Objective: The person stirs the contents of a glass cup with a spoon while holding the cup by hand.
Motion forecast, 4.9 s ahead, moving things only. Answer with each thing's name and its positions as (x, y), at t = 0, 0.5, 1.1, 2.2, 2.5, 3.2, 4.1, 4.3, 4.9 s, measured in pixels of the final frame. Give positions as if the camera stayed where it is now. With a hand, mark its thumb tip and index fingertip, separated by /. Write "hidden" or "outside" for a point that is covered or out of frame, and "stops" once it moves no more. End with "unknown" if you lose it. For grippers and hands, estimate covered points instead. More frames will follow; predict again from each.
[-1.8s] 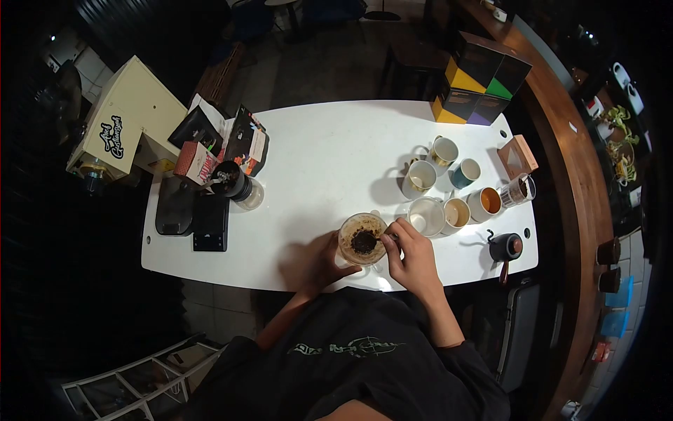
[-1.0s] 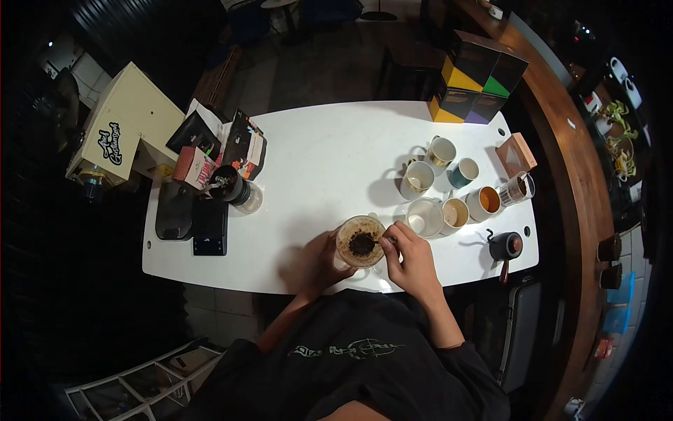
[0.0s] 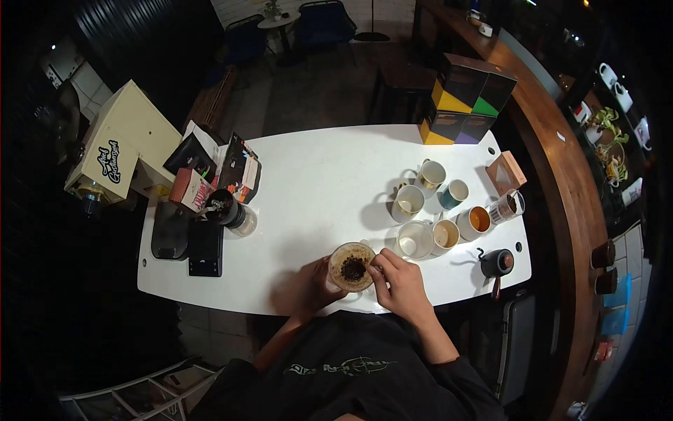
left hand: (350, 290)/(338, 257) (349, 290)/(340, 257) (349, 290)/(339, 256) (326, 274)/(333, 257) (326, 274)/(334, 256) (323, 277)/(332, 258) (325, 275)/(324, 246) (339, 289)/(324, 245) (355, 288)/(344, 253)

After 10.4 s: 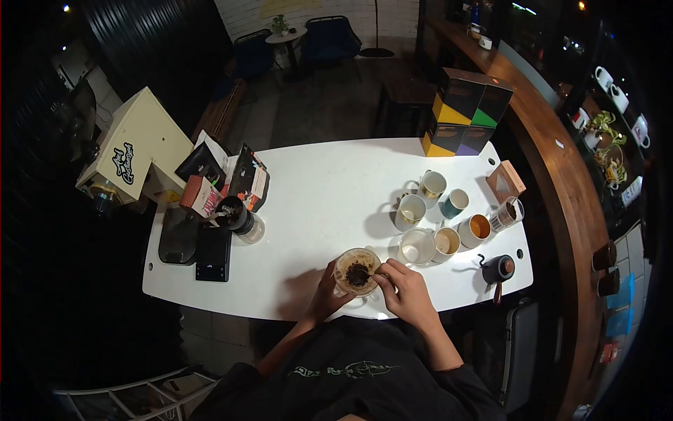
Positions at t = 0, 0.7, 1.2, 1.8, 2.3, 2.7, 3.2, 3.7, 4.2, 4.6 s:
left hand: (357, 295)/(348, 260) (359, 293)/(349, 259) (354, 294)/(343, 258) (326, 277)/(329, 259) (333, 277)/(336, 264) (326, 288)/(337, 264) stops

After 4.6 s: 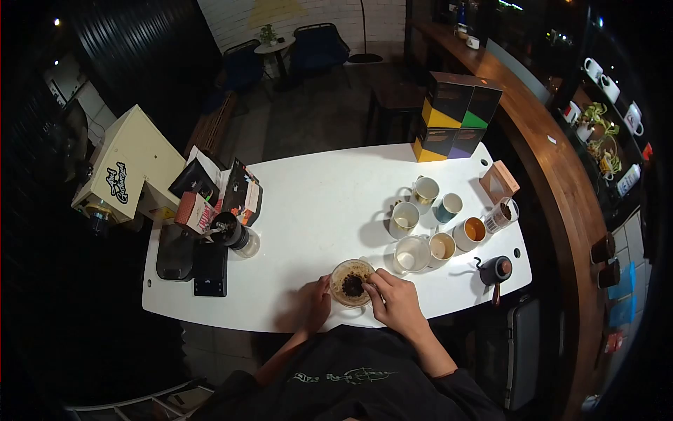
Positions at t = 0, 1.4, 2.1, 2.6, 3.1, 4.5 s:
left hand: (324, 296)/(334, 276) (330, 285)/(333, 273) (338, 287)/(334, 270) (336, 288)/(336, 275) (337, 289)/(337, 279) (352, 303)/(339, 272)

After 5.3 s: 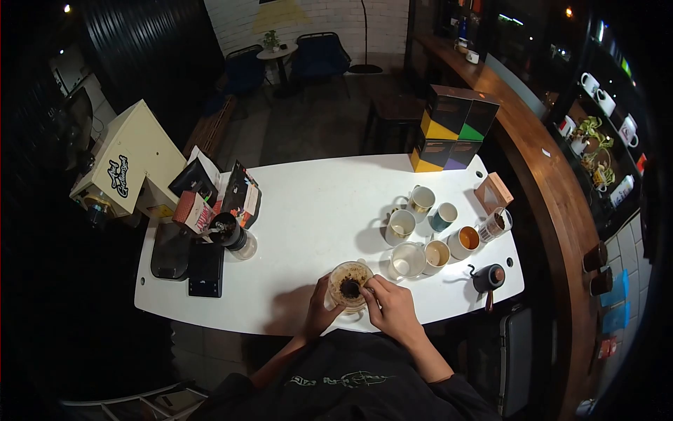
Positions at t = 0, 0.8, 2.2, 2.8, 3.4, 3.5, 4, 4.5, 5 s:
left hand: (347, 305)/(336, 276) (323, 300)/(334, 279) (322, 296)/(334, 277) (321, 299)/(333, 277) (321, 296)/(330, 284) (321, 296)/(330, 283) (321, 299)/(332, 284) (320, 299)/(331, 283) (328, 290)/(333, 282)

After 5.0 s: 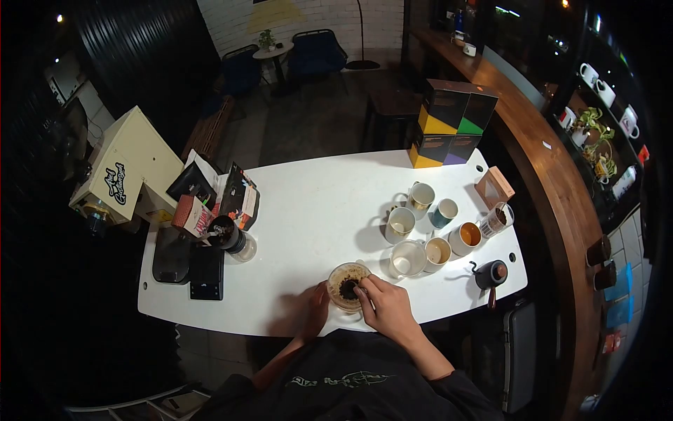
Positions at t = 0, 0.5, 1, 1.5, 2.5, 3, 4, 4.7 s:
left hand: (328, 291)/(333, 282) (328, 289)/(334, 281) (336, 292)/(338, 280) (336, 294)/(331, 277) (333, 295)/(333, 283) (333, 295)/(334, 283) (358, 311)/(335, 274) (353, 308)/(337, 278)

